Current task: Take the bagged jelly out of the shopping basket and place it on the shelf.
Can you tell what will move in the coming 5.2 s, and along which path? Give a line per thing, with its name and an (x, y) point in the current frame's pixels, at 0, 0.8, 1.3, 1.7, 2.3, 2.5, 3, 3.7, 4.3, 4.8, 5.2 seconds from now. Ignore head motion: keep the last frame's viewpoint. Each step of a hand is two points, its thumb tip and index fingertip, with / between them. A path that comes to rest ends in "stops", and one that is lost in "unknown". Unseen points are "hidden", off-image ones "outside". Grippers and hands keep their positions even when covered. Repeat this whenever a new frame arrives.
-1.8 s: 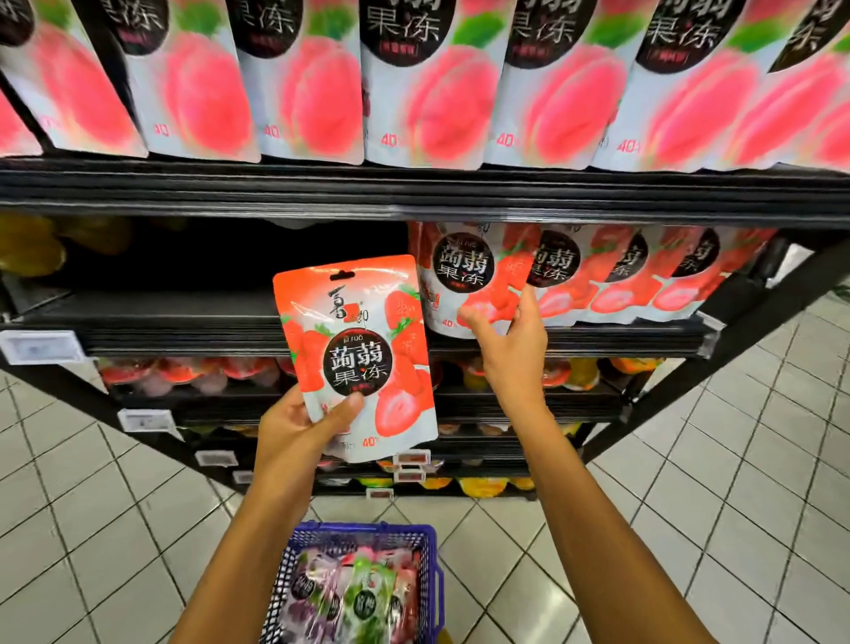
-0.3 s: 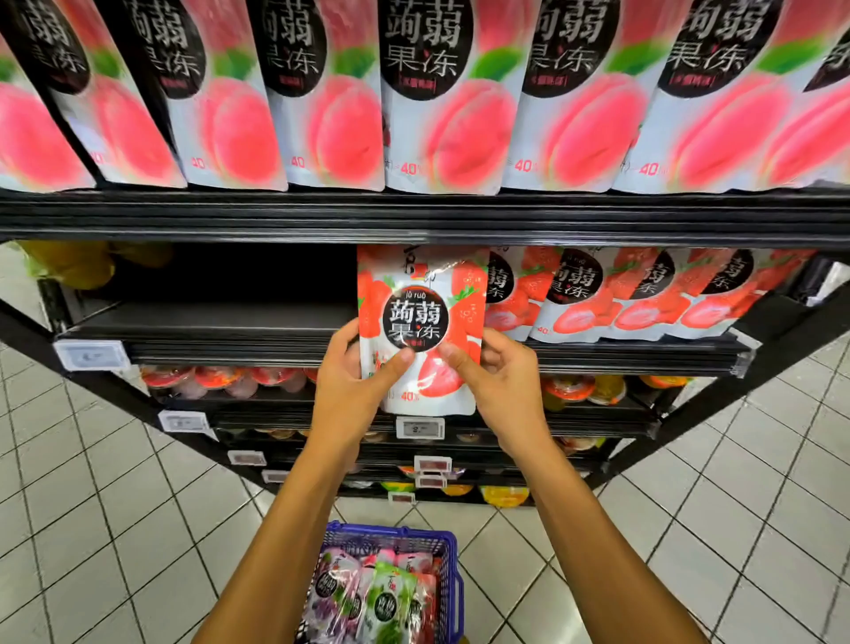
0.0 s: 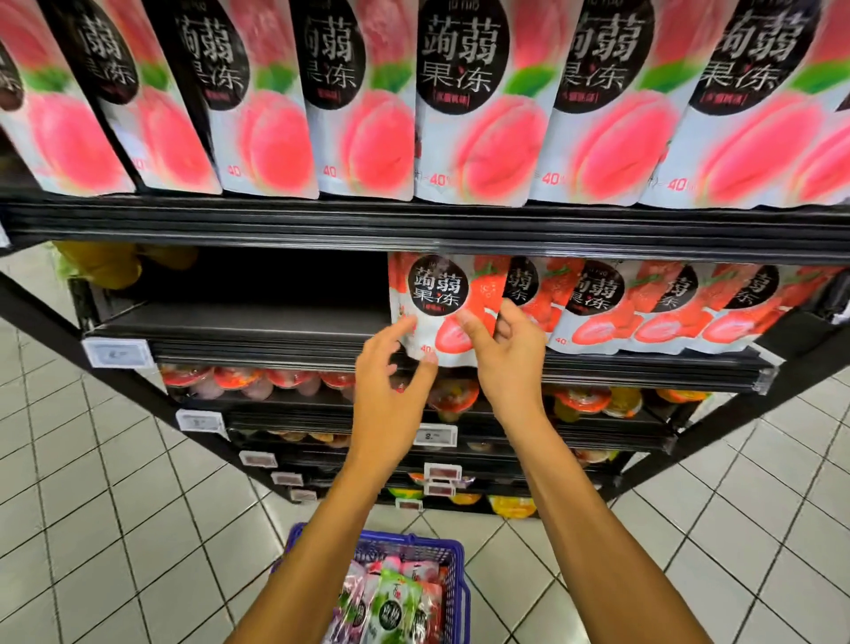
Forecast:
red strawberry jelly pouch: (449, 305) (453, 300) outside stops
purple grape jelly pouch: (347, 598) (347, 598) (347, 598) (347, 598) (347, 598) (333, 587) (338, 596) (253, 508) outside outside outside
purple grape jelly pouch: (364, 608) (364, 608) (364, 608) (364, 608) (364, 608) (364, 608) (358, 607) (344, 520) (219, 372) outside hidden
left hand: (431, 353)/(419, 316) (450, 365)/(429, 310) (349, 455)/(362, 442) (284, 585)/(291, 582) (322, 614)/(324, 616) (334, 602)/(327, 589) (345, 585)/(335, 583) (249, 535)/(249, 490) outside outside outside
right hand: (461, 311)/(462, 309) (493, 334)/(498, 321) (430, 436)/(444, 420) (376, 590)/(378, 588) (361, 633)/(363, 628) (352, 625)/(352, 630) (351, 620)/(349, 626) (321, 556)/(344, 536) (196, 433)/(259, 391) outside outside

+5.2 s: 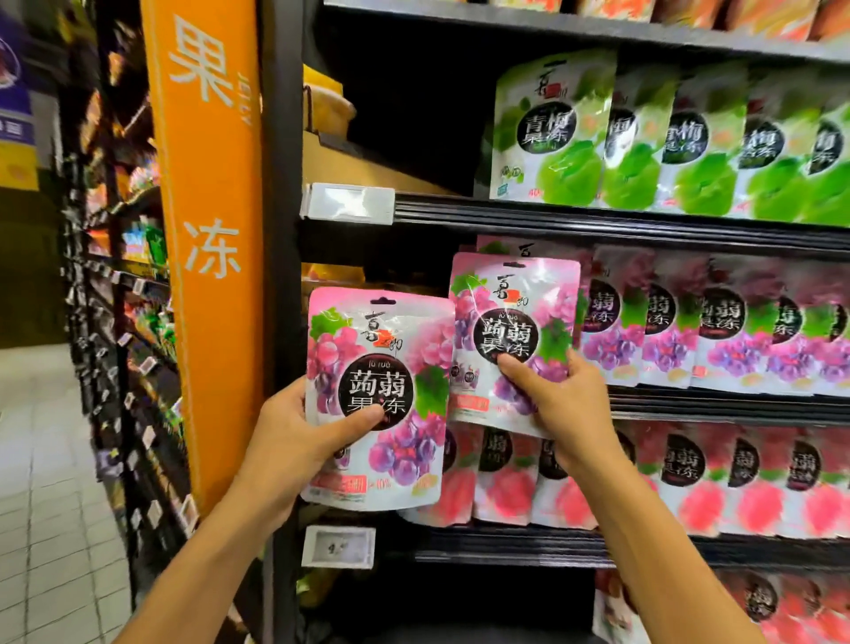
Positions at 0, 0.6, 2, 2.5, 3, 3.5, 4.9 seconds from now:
purple grape jelly pouch: (377, 398) (376, 408) (418, 354) (456, 309) (447, 304) (436, 302) hidden
purple grape jelly pouch: (511, 341) (474, 300) (490, 285) (490, 285) (490, 285) (490, 285) hidden
left hand: (384, 415)/(362, 386) (375, 426)/(358, 396) (419, 361)/(407, 352) (450, 358)/(442, 316) (452, 375)/(433, 317) (461, 379)/(428, 319) outside
right hand: (499, 358)/(514, 356) (460, 319)/(502, 326) (465, 336)/(465, 349) (467, 314)/(474, 306) (473, 319)/(489, 305) (468, 339)/(479, 328) outside

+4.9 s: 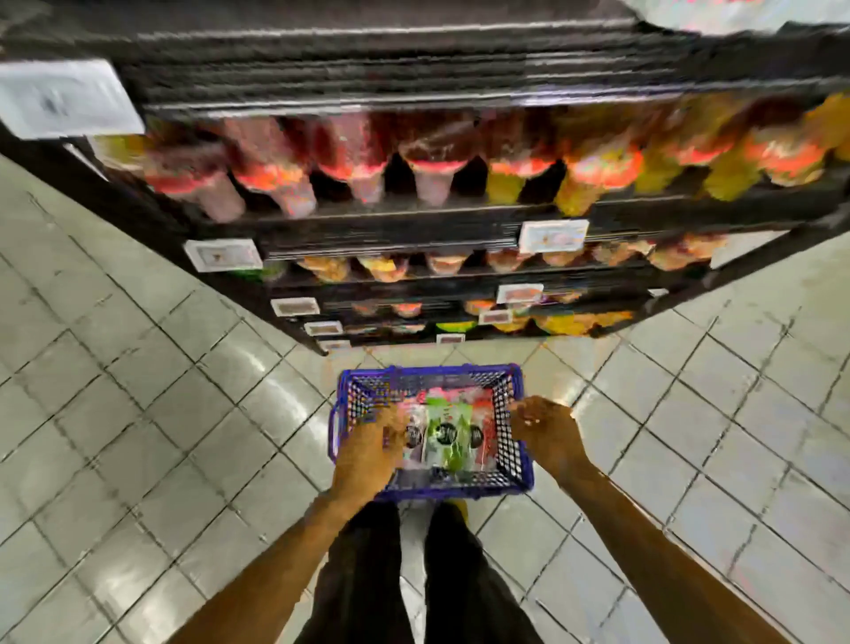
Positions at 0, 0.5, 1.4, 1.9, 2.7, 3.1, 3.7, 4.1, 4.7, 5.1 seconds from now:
green plum jelly pouch: (448, 434) (448, 434) (407, 437) (406, 425) (395, 429) (406, 426) (397, 341) (318, 152) outside hidden
pink peach jelly pouch: (466, 396) (466, 396) (466, 396) (462, 400) (465, 420) (448, 414) (506, 354) hidden hidden hidden
red strawberry jelly pouch: (479, 437) (479, 437) (441, 437) (444, 424) (444, 424) (444, 424) hidden hidden hidden hidden
left hand: (390, 439)/(403, 436) (398, 450)/(398, 459) (404, 442)/(397, 445) (402, 427)/(399, 430) (391, 431)/(386, 437) (398, 425)/(397, 431) (380, 336)/(382, 329) (291, 130)/(283, 69) unknown
right hand: (517, 423)/(511, 417) (479, 442)/(475, 441) (446, 437)/(445, 442) (472, 424)/(487, 414) (485, 441)/(486, 439) (453, 438)/(458, 436) (487, 408)/(499, 365) (581, 329)/(625, 235) unknown

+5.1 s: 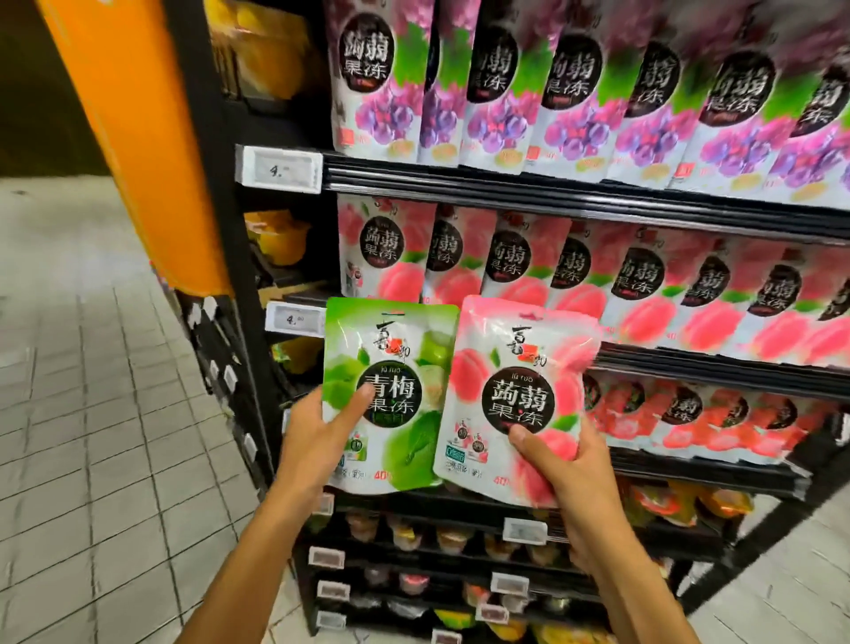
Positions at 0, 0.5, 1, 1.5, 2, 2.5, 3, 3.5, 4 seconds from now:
green plum jelly pouch: (389, 396) (244, 323) (251, 304) (261, 304) (256, 301) (296, 270) outside outside outside
pink peach jelly pouch: (518, 401) (319, 292) (274, 220) (283, 226) (287, 218) (194, 115) stops
left hand: (370, 388)/(374, 382) (219, 313)/(233, 308) (228, 293)/(242, 285) (238, 292)/(253, 285) (235, 291)/(246, 281) (273, 258)/(287, 253) outside outside outside
right hand: (512, 436)/(528, 404) (367, 330)/(388, 314) (333, 264)/(353, 253) (343, 289)/(372, 274) (344, 295)/(378, 265) (351, 252)/(355, 261) outside outside outside

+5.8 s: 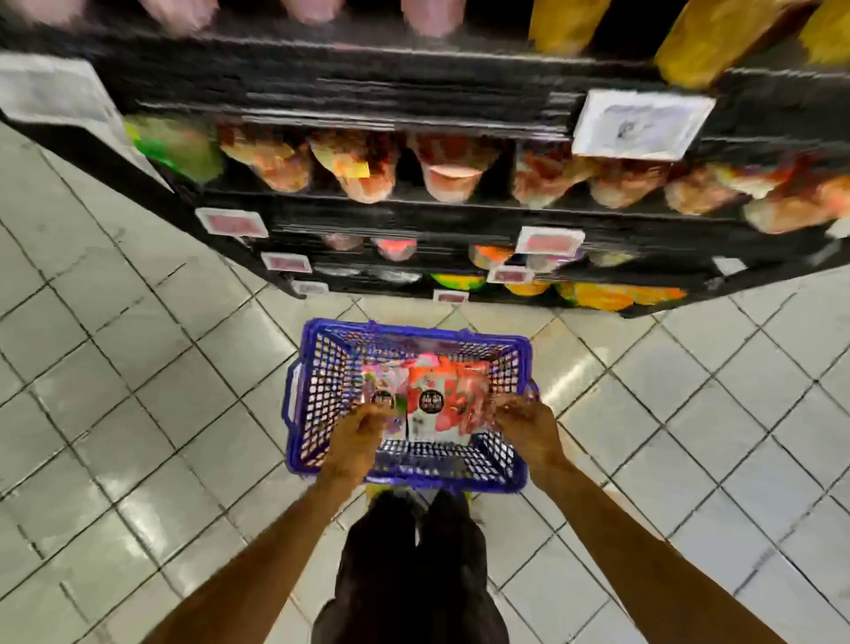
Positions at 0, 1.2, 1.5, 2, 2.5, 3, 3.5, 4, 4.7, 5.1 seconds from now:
red strawberry jelly pouch: (432, 401) (398, 396) (399, 394) (412, 354) (446, 201) hidden hidden hidden hidden hidden
red strawberry jelly pouch: (471, 398) (471, 398) (451, 398) (500, 366) outside hidden hidden hidden hidden hidden
left hand: (364, 432)/(395, 427) (393, 401)/(389, 403) (394, 402)/(392, 397) (402, 365)/(391, 342) (424, 278)/(379, 168) unknown
right hand: (494, 415)/(490, 414) (428, 416)/(430, 421) (443, 416)/(441, 412) (525, 392)/(516, 377) (731, 391)/(737, 314) unknown

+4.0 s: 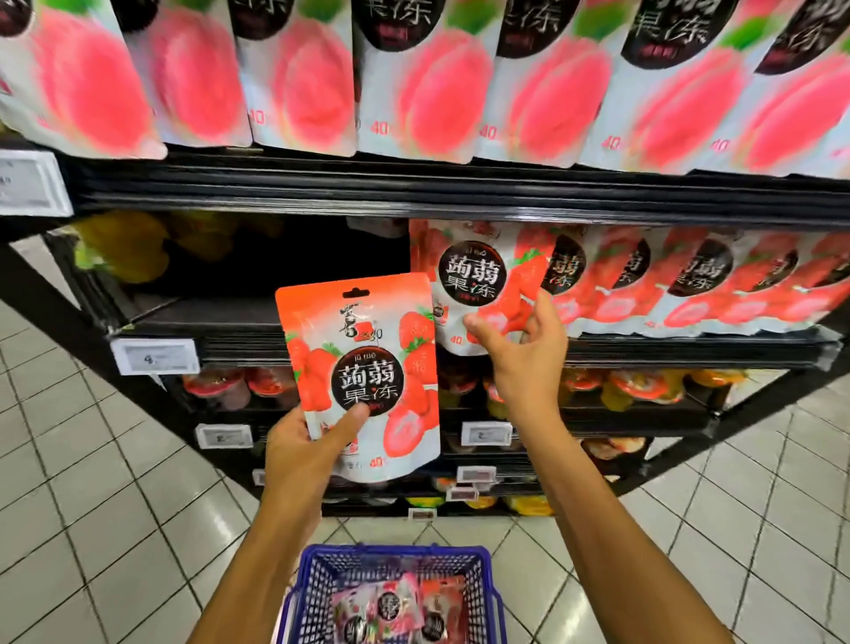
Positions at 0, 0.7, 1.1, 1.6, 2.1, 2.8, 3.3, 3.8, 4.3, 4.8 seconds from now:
red strawberry jelly pouch: (361, 376) (357, 375) (365, 373) (383, 356) (401, 325) (399, 282) (388, 275) (399, 273) (400, 266) hidden
red strawberry jelly pouch: (478, 285) (458, 281) (462, 272) (475, 275) (484, 269) (484, 269) (484, 269) (484, 269) (484, 269) hidden
left hand: (361, 412)/(359, 403) (360, 409)/(355, 396) (368, 406)/(361, 393) (386, 388)/(379, 376) (389, 349)/(377, 327) (399, 363)/(369, 303) (409, 354)/(379, 290) (408, 351)/(382, 290) (384, 374)/(385, 336) (384, 596)/(394, 590)
right hand: (465, 318)/(498, 286) (471, 331)/(496, 301) (482, 325)/(494, 299) (505, 327)/(514, 308) (428, 346)/(441, 318) (433, 324)/(435, 295) (434, 322)/(433, 298) (452, 325)/(455, 308) (456, 405)/(455, 390) (462, 588)/(457, 578)

